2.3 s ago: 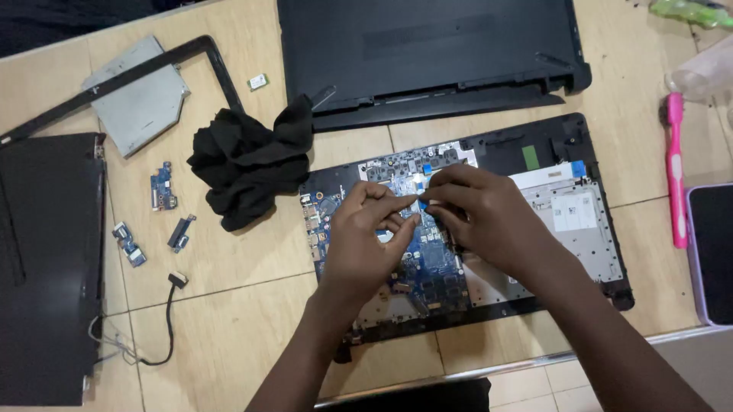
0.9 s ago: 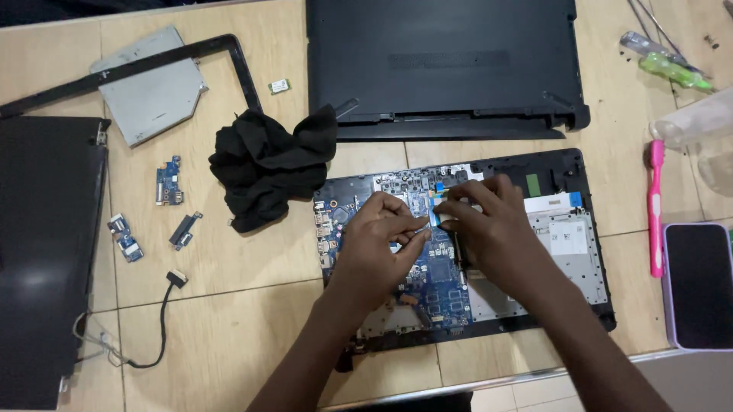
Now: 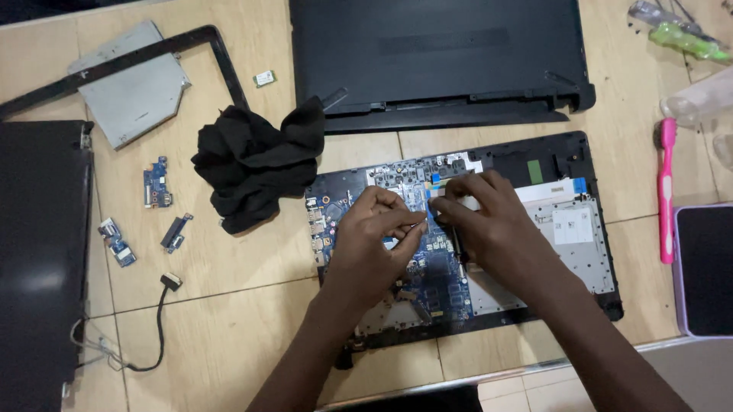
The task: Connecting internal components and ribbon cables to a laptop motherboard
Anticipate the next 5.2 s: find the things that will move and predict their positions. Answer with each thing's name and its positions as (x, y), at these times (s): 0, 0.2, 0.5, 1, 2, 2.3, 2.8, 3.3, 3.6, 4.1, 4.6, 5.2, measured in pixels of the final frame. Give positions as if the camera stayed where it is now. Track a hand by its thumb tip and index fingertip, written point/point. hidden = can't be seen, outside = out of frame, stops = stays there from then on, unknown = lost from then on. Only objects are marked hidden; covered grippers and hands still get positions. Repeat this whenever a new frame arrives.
left hand: (421, 223)/(422, 216) (424, 224)/(428, 202) (423, 224)/(435, 206) (429, 223)/(435, 208) (423, 224)/(430, 208) (422, 224)/(428, 207) (422, 223)/(427, 204) (424, 225)/(425, 206) (426, 225)/(426, 209) (425, 222)/(431, 205) (428, 224)/(430, 204) (428, 226)/(427, 215)
right hand: (449, 219)/(431, 213) (449, 221)/(431, 209) (444, 217)/(439, 200) (446, 220)/(436, 206) (444, 220)/(434, 206) (443, 219)/(434, 207) (444, 218)/(440, 206) (442, 218)/(438, 206) (442, 216)/(441, 205) (443, 216)/(444, 203) (443, 216)/(438, 204) (439, 218)/(438, 211)

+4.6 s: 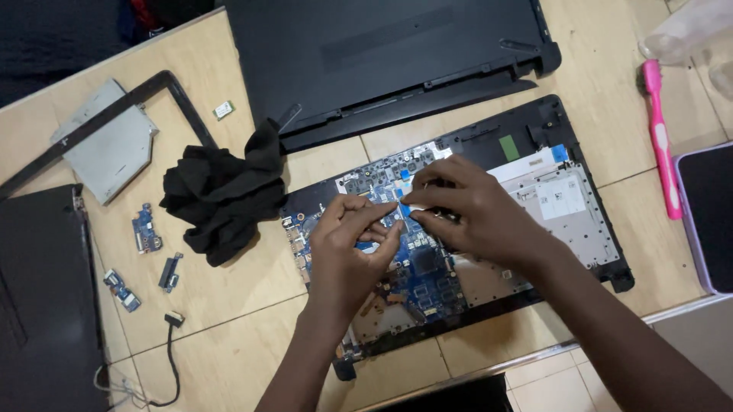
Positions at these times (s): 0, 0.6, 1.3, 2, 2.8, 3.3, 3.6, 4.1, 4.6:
wide white ribbon cable with blue ends: (495, 174) (486, 179) (483, 181) (483, 179) (487, 178) (484, 183) (482, 182) (482, 181) (493, 179)
left hand: (398, 225)/(396, 205) (397, 227)/(393, 216) (381, 222)/(383, 218) (388, 222)/(389, 216) (388, 224)/(394, 207) (389, 222)/(394, 200) (388, 224)/(393, 200) (403, 215)/(398, 205) (409, 225)/(403, 227)
right hand: (412, 214)/(404, 203) (410, 216)/(407, 209) (414, 219)/(405, 199) (413, 221)/(404, 200) (426, 210)/(412, 188) (415, 227)/(408, 201) (410, 232)/(403, 202) (421, 238)/(419, 206) (434, 221)/(420, 195)

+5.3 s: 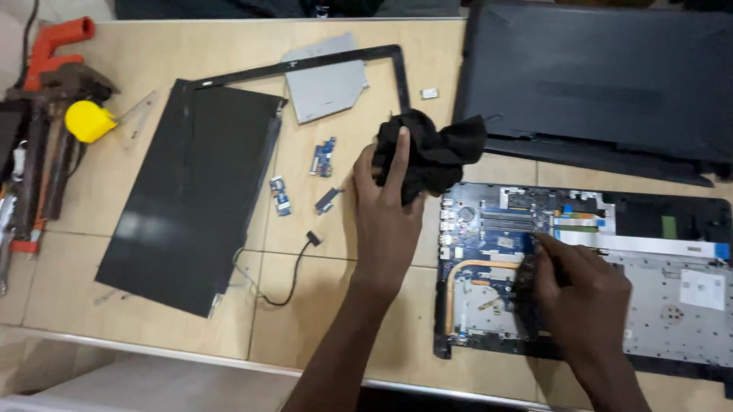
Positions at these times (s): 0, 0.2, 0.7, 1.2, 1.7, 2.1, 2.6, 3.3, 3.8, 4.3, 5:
black cloth: (426, 154) (395, 180) (340, 277) stops
narrow blue circuit board with silver buttons: (281, 196) (281, 196) (281, 196) (281, 196) (298, 190) (312, 181) (457, 224) (488, 242) (493, 239) (512, 211) (566, 193)
blue USB and card reader board: (323, 158) (323, 158) (324, 161) (334, 162) (464, 203) (558, 225) (618, 234) (565, 230) (559, 260) (622, 356) (672, 342)
left hand: (419, 193)/(406, 133) (395, 201)/(391, 174) (318, 329)/(319, 300) (297, 202)/(267, 199) (291, 205)/(295, 197) (307, 185)/(306, 182) (466, 237)/(438, 209) (495, 251)/(491, 217) (498, 241)/(507, 205) (518, 221)/(517, 188) (568, 201)/(581, 171)
right hand: (543, 253)/(540, 232) (485, 203)/(479, 195) (353, 158)/(311, 144) (348, 158)/(332, 144) (480, 215)/(486, 184) (570, 248)/(584, 219) (630, 250)/(648, 226) (576, 254)/(600, 220) (565, 275)/(585, 250) (626, 378)/(658, 354) (620, 350)/(643, 297)

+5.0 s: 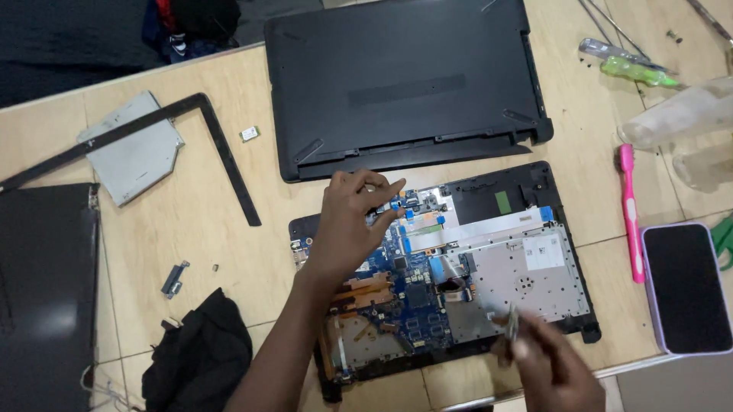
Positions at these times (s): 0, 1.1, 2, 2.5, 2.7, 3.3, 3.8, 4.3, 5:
narrow blue circuit board with silver buttons: (395, 204) (375, 211) (387, 201) (391, 204) (392, 203) (399, 201) (386, 200) (377, 213) (378, 214)
blue USB and card reader board: (511, 326) (463, 195) (426, 196) (435, 185) (441, 178) (437, 195) hidden hidden hidden
left hand: (400, 211)/(402, 178) (386, 215)/(380, 188) (382, 207)/(377, 187) (374, 209)/(378, 189) (373, 209)/(377, 189) (382, 207)/(382, 189) (354, 198)/(369, 189) (356, 208)/(366, 194) (365, 219)/(366, 199)
right hand: (466, 353)/(482, 288) (460, 205)/(449, 189) (422, 201)/(414, 184) (425, 199)/(418, 186) (422, 191)/(419, 181) (422, 211)/(413, 183) (410, 200)/(404, 185) (412, 207)/(406, 194) (438, 222)/(403, 195)

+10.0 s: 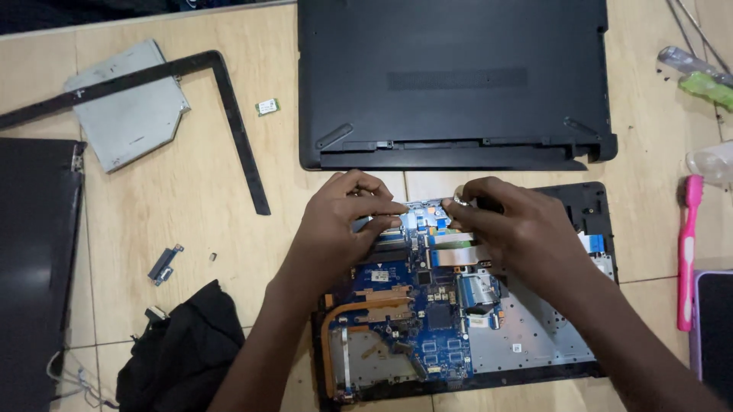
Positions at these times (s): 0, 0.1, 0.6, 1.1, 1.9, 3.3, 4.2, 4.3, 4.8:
left hand: (394, 217)/(403, 204) (398, 217)/(402, 202) (397, 221)/(404, 206) (407, 222)/(406, 207) (442, 225)/(445, 212) (439, 221)/(444, 213) (429, 229)/(440, 214) (438, 229)/(439, 217) (447, 227)/(445, 227)
right hand: (468, 234)/(444, 205) (466, 237)/(447, 205) (461, 228)/(453, 206) (461, 237)/(449, 212) (458, 238)/(460, 236) (445, 229)/(453, 228) (451, 234)/(453, 229) (455, 235)/(455, 230) (462, 233)/(460, 225)

